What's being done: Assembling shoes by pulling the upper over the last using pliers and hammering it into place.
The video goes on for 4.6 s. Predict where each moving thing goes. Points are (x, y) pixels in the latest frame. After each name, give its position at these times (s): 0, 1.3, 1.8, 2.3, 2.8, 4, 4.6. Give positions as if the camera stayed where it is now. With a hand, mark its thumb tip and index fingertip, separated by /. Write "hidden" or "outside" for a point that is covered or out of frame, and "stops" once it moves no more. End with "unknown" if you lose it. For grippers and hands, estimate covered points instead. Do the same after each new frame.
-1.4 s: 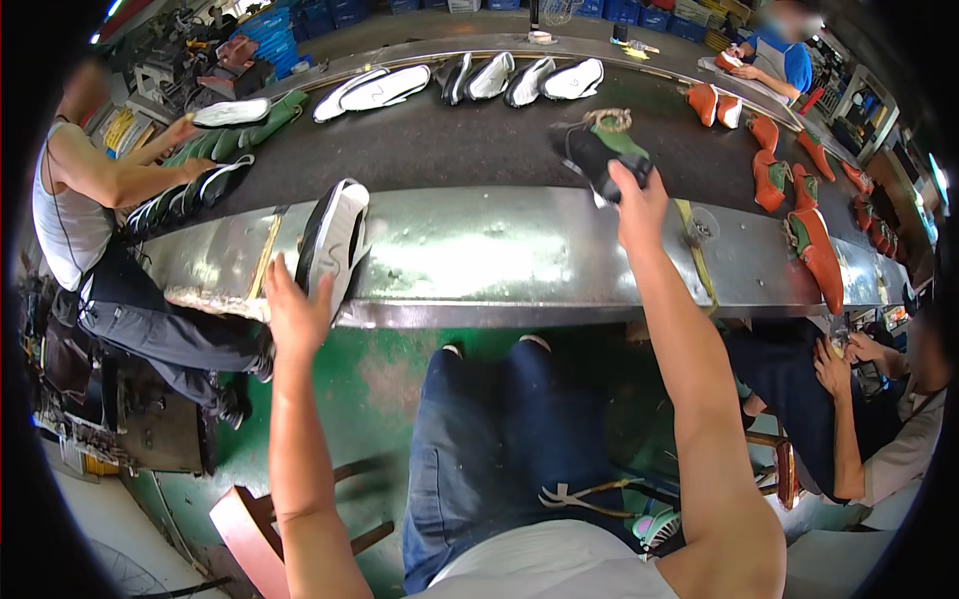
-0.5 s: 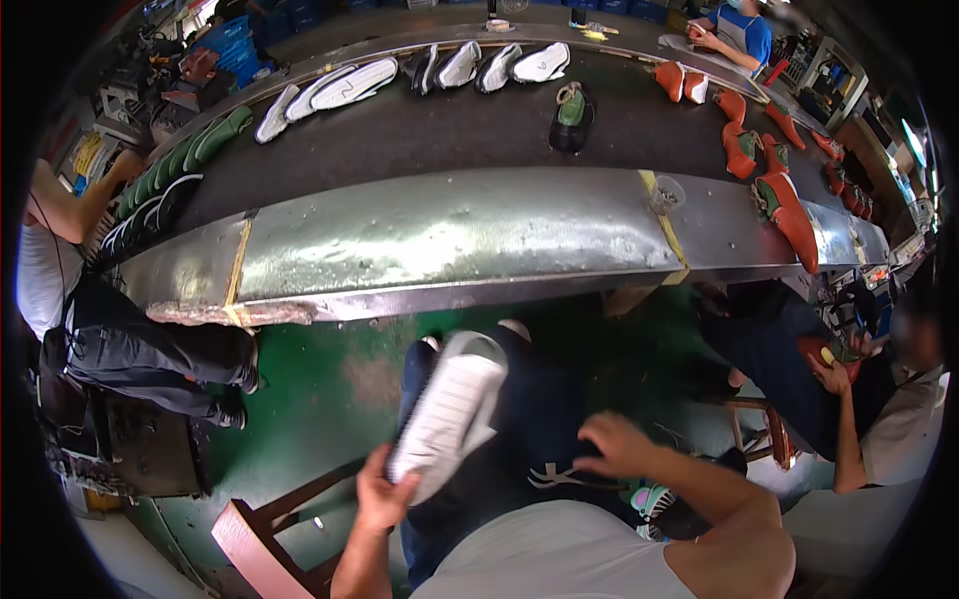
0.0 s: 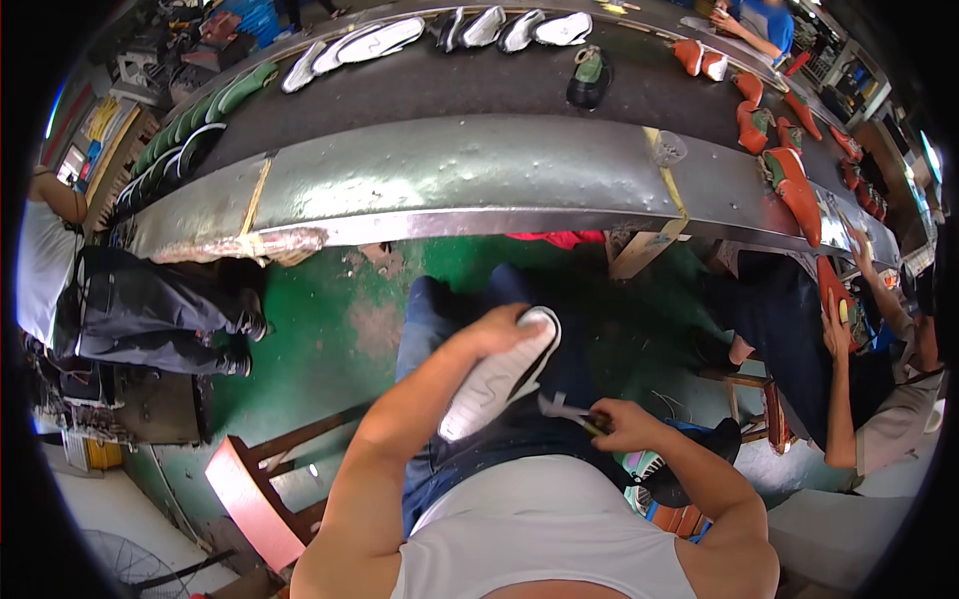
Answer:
black shoe on green last with white insole: (499, 374) (436, 383) (437, 380) (490, 369) (520, 376) stops
metal lasting pliers: (575, 415) (490, 358) (471, 340) (540, 382) (540, 386) (551, 355) (573, 357)
left hand: (543, 329)/(528, 306) (417, 336)/(413, 311) (417, 391)/(413, 351) (457, 395)/(478, 360) (497, 415)/(493, 358) (511, 378)/(515, 340) (493, 429)/(474, 377)
right hand: (599, 436)/(593, 416) (506, 390)/(513, 384) (460, 389)/(477, 359) (519, 391)/(517, 375) (559, 409)/(556, 384) (554, 374)/(563, 369) (568, 385)/(569, 377)

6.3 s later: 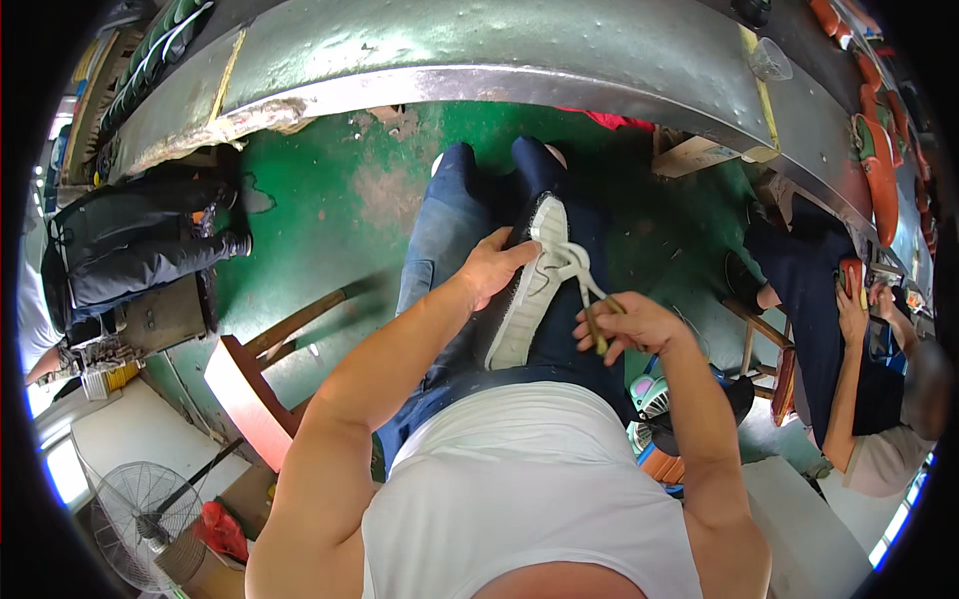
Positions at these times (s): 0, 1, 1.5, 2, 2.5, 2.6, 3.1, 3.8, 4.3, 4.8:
black shoe on green last with white insole: (527, 282) (532, 289) (554, 288) (558, 274) (505, 124) (500, 107) outside outside stops
metal lasting pliers: (589, 292) (565, 336) (571, 359) (572, 326) (569, 351) (570, 325) stops
left hand: (539, 244)/(524, 235) (549, 273)/(523, 234) (542, 318)/(515, 251) (537, 329)/(509, 260) (439, 126)/(528, 123) (450, 97)/(542, 98) outside outside outside outside
right hand: (590, 304)/(578, 315) (579, 358)/(581, 343) (589, 375)/(596, 369) (580, 343)/(587, 341) (585, 360)/(603, 334) (583, 347)/(609, 284) (548, 79)/outside outside outside outside

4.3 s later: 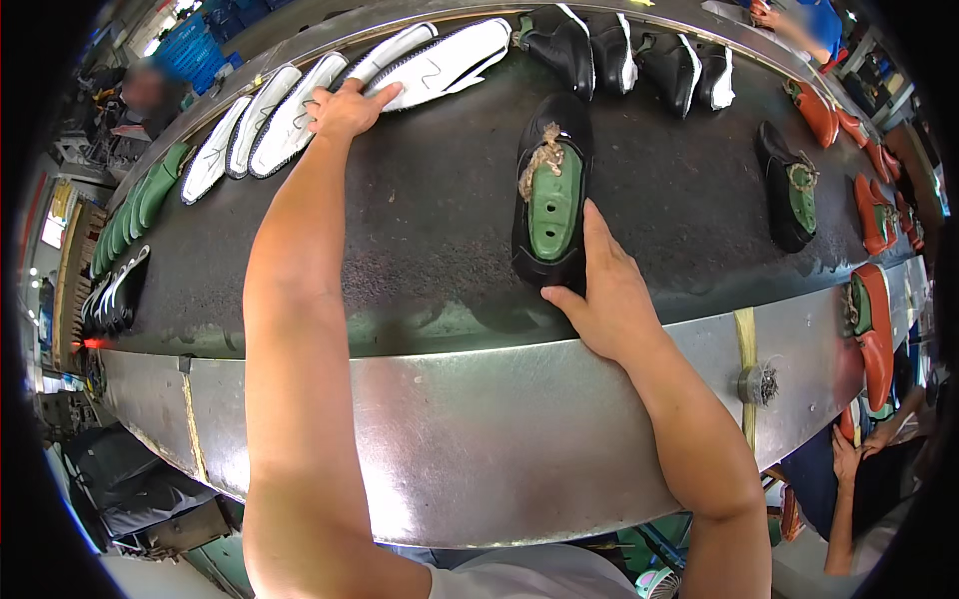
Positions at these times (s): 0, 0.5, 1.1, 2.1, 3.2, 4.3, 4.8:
black shoe on green last with white insole: (553, 195) (550, 193) (600, 282) stops
metal lasting pliers: (558, 598) (558, 598) (558, 598) outside outside outside outside
black shoe on green last with white insole: (439, 64) (408, 115) (286, 496) outside outside outside (515, 587)
black shoe on green last with white insole: (384, 57) (350, 100) (200, 471) (243, 510) stops
left hand: (398, 90)/(355, 83) (372, 139)/(326, 153) (320, 477)/(254, 402) outside/(450, 583) (488, 592)/(482, 572) outside/(493, 560) (488, 566)/(487, 544)
right hand: (553, 292)/(594, 207) (545, 284)/(588, 198) (539, 505)/(555, 491) outside outside outside/(576, 592) outside/(564, 590)

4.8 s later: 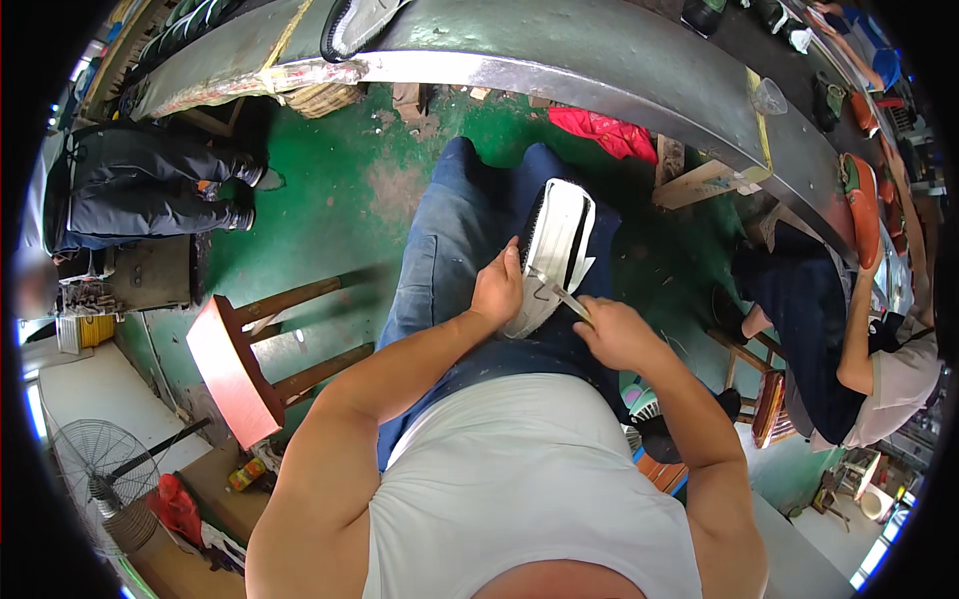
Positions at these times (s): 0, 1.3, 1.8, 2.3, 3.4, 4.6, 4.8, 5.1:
metal lasting pliers: (568, 299) (593, 260) (580, 252) (602, 243) (610, 270) (564, 283) (564, 287) (585, 276)
black shoe on green last with white insole: (550, 258) (557, 260) (557, 260) (540, 265) (537, 263) (536, 278) (544, 270) (548, 272)
left hand: (514, 253)/(513, 243) (537, 277)/(549, 234) (546, 296)/(566, 244) (576, 205)/(575, 186) (521, 317)/(501, 247) (518, 251)/(530, 239) (538, 252)/(531, 228) (545, 263)/(538, 218)
right hand: (580, 324)/(588, 306) (604, 287)/(614, 282) (589, 268)/(597, 264) (599, 258)/(588, 264) (597, 291)/(594, 287) (575, 314)/(583, 304) (560, 316)/(566, 306) (579, 302)/(578, 298)

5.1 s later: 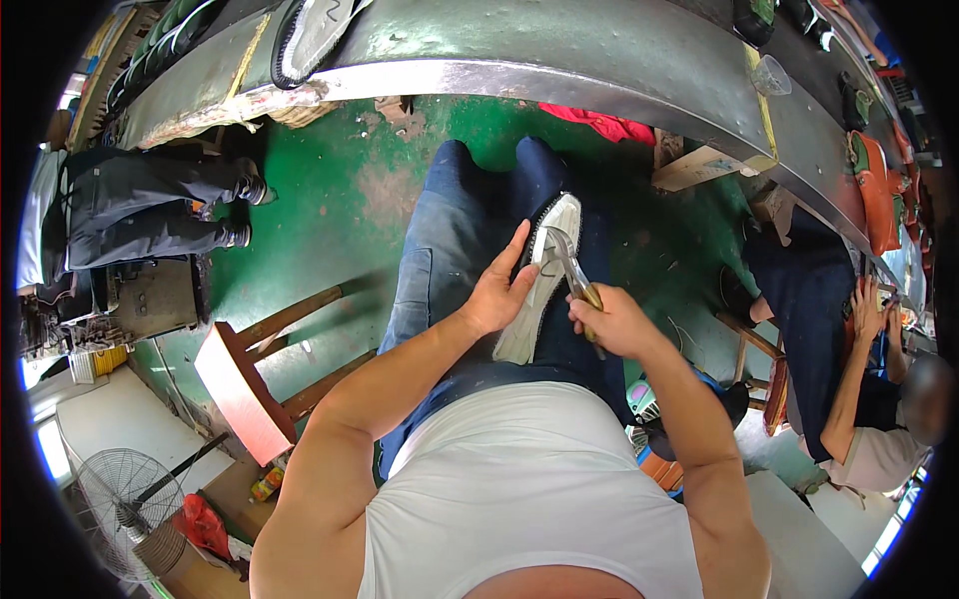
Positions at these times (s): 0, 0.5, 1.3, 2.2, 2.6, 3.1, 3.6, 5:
metal lasting pliers: (577, 280) (586, 249) (559, 345) (588, 284) (601, 288) (592, 285) (542, 289) (588, 275)
black shoe on green last with white insole: (538, 279) (538, 280) (541, 280) outside outside outside outside hidden
black shoe on green last with white insole: (312, 34) (312, 34) (312, 34) (312, 34) (312, 34) (435, 198) (512, 273) (541, 260)
left hand: (535, 270)/(524, 223) (538, 273)/(548, 233) (543, 285)/(526, 242) outside outside (425, 135)/(415, 80) (492, 244)/(495, 197) (510, 298)/(502, 236)
right hand: (573, 308)/(572, 303) (590, 254)/(587, 276) (581, 366)/(583, 351) (593, 303)/(582, 313) (607, 298)/(587, 310) (585, 316)/(580, 309) (542, 329)/(535, 317) (591, 302)/(599, 280)

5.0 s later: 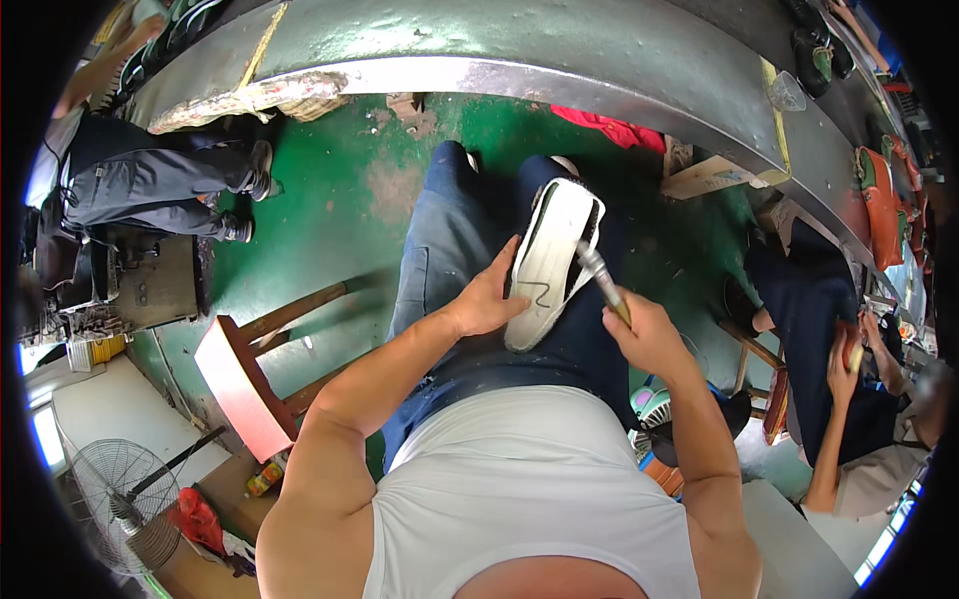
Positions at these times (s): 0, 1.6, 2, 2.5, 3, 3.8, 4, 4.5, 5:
metal lasting pliers: (604, 282) (631, 280) (609, 294) (574, 283) (562, 283) (586, 236) (603, 294) (580, 327) (581, 337)
black shoe on green last with white insole: (553, 264) (527, 231) (530, 271) (539, 278) (537, 282) (539, 282) (534, 279) (538, 278) (547, 279)
left hand: (524, 301)/(519, 238) (493, 270)/(473, 185) (545, 188)/(549, 204) (518, 234)/(536, 242) (519, 242)/(527, 242) (564, 248)/(535, 233) (563, 247)/(536, 237) (564, 259)/(536, 238) (561, 287)/(532, 230)
right hand: (606, 309)/(614, 287) (614, 306)/(613, 288) (615, 330)/(613, 306) (591, 311)/(600, 301) (565, 309)/(574, 308) (595, 257)/(606, 271) (615, 324)/(611, 314) (588, 347)/(593, 331) (597, 363)/(606, 348)

